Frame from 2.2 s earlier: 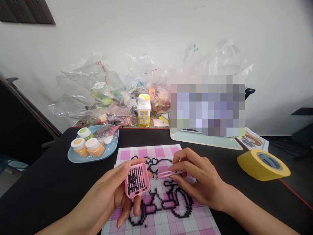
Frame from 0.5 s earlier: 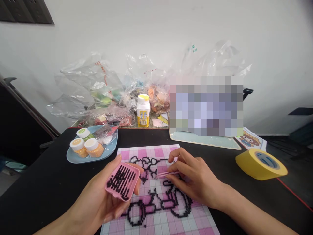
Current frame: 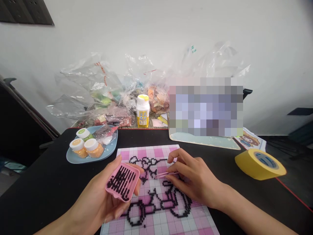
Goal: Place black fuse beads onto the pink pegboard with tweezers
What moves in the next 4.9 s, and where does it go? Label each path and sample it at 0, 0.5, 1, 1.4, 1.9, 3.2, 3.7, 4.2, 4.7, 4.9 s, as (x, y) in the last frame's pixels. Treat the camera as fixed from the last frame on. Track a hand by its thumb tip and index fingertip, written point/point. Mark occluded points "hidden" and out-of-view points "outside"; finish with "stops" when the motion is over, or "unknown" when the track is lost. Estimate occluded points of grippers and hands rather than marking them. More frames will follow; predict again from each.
small pink tray of black beads: (122, 181) (123, 181) (132, 179) (139, 183) (141, 185) (123, 183) stops
pink tweezers: (168, 174) (168, 174) (169, 173) (162, 178) (161, 180) (166, 175) stops
left hand: (126, 156)/(141, 171) (126, 156)/(139, 167) (133, 164)/(146, 176) (134, 164)/(147, 165) (136, 165)/(147, 163) (127, 155)/(141, 171) (126, 155)/(140, 169) (126, 156)/(142, 172) (126, 156)/(141, 172) (128, 158)/(140, 168)
right hand: (169, 174)/(169, 174) (170, 174)/(168, 173) (170, 173)/(169, 173) (171, 179)/(163, 177) (168, 181)/(161, 179) (168, 173)/(168, 174) stops

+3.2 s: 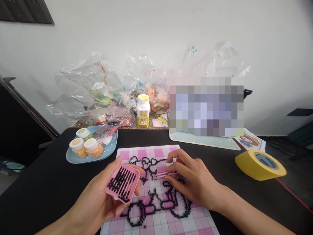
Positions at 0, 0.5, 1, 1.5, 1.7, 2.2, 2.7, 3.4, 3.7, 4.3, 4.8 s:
small pink tray of black beads: (123, 183) (123, 182) (123, 183) (123, 182) (125, 181) (127, 180) (137, 185) (137, 185) (137, 184) (137, 184) (124, 184)
pink tweezers: (167, 175) (167, 175) (167, 174) (167, 174) (167, 174) (168, 174) (161, 180) (161, 180) (161, 180) (161, 180) (171, 171)
left hand: (127, 155)/(141, 171) (126, 155)/(140, 170) (126, 156)/(142, 172) (126, 157)/(141, 172) (128, 158)/(140, 168) (132, 159)/(144, 166) (133, 164)/(144, 164) (133, 164)/(146, 164) (132, 163)/(146, 163) (135, 163)/(147, 163) (127, 155)/(145, 170)
right hand: (169, 174)/(169, 174) (167, 174)/(167, 174) (169, 173)/(169, 173) (169, 174)/(167, 173) (169, 173)/(167, 173) (169, 173)/(167, 173) (170, 180)/(160, 178) (169, 180)/(160, 177) (170, 181)/(160, 178) (172, 179)/(164, 179) (174, 171)/(171, 172)

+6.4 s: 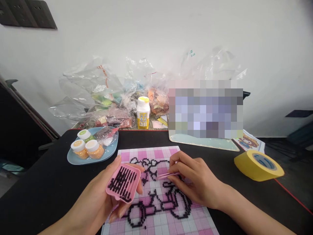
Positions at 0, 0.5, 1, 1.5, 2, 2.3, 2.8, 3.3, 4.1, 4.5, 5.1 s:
pink tweezers: (169, 175) (168, 176) (169, 176) (168, 177) (167, 178) (165, 180) (167, 174) (165, 176) (165, 176) (166, 176) (167, 173)
right hand: (171, 174)/(171, 176) (170, 175)/(171, 176) (171, 176)/(171, 177) (172, 177)/(170, 178) (170, 178)/(169, 178) (168, 179)/(167, 180) (170, 174)/(169, 175) (169, 175)/(169, 176) (168, 176)/(168, 177) (169, 176)/(169, 176) (170, 174)/(166, 173)

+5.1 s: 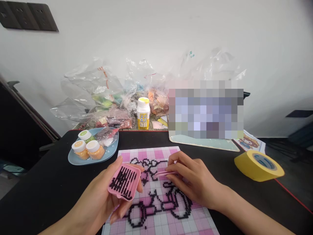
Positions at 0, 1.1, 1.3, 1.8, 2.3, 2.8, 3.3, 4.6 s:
small pink tray of black beads: (124, 181) (126, 182) (135, 184) (137, 186) (140, 189) (142, 191) (142, 192) (127, 179)
left hand: (127, 156)/(142, 170) (130, 158)/(144, 169) (134, 163)/(148, 174) (136, 164)/(150, 171) (138, 167)/(150, 169) (136, 168)/(149, 170) (139, 169)/(151, 171) (128, 159)/(141, 182)

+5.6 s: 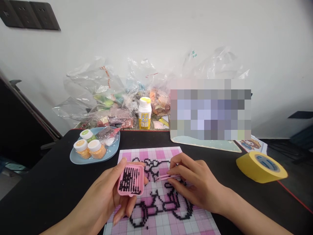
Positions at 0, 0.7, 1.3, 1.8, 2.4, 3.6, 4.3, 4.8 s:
small pink tray of black beads: (131, 180) (144, 192) (139, 181) (134, 177) (139, 184) (125, 176) stops
pink tweezers: (168, 176) (166, 178) (168, 173) (171, 170) (164, 177) (171, 170) (170, 172) (169, 174)
left hand: (133, 158)/(146, 183) (139, 170)/(152, 170) (134, 161)/(147, 164) (133, 157)/(146, 173) (136, 163)/(148, 163) (127, 154)/(140, 173) (127, 156)/(139, 170) (127, 157)/(142, 176)
right hand: (172, 177)/(170, 176) (175, 178)/(169, 176) (176, 173)/(171, 170) (175, 169)/(173, 168) (173, 178)/(163, 172) (173, 170)/(173, 171) (172, 171)/(172, 172) (171, 174)/(171, 174)

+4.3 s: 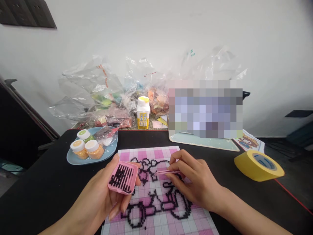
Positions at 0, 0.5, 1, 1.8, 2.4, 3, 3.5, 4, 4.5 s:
left hand: (124, 157)/(136, 171) (124, 157)/(139, 177) (126, 158)/(139, 178) (128, 158)/(141, 181) (128, 161)/(142, 183) (127, 160)/(143, 187) (126, 160)/(142, 182) (127, 160)/(141, 177) (127, 160)/(142, 182)

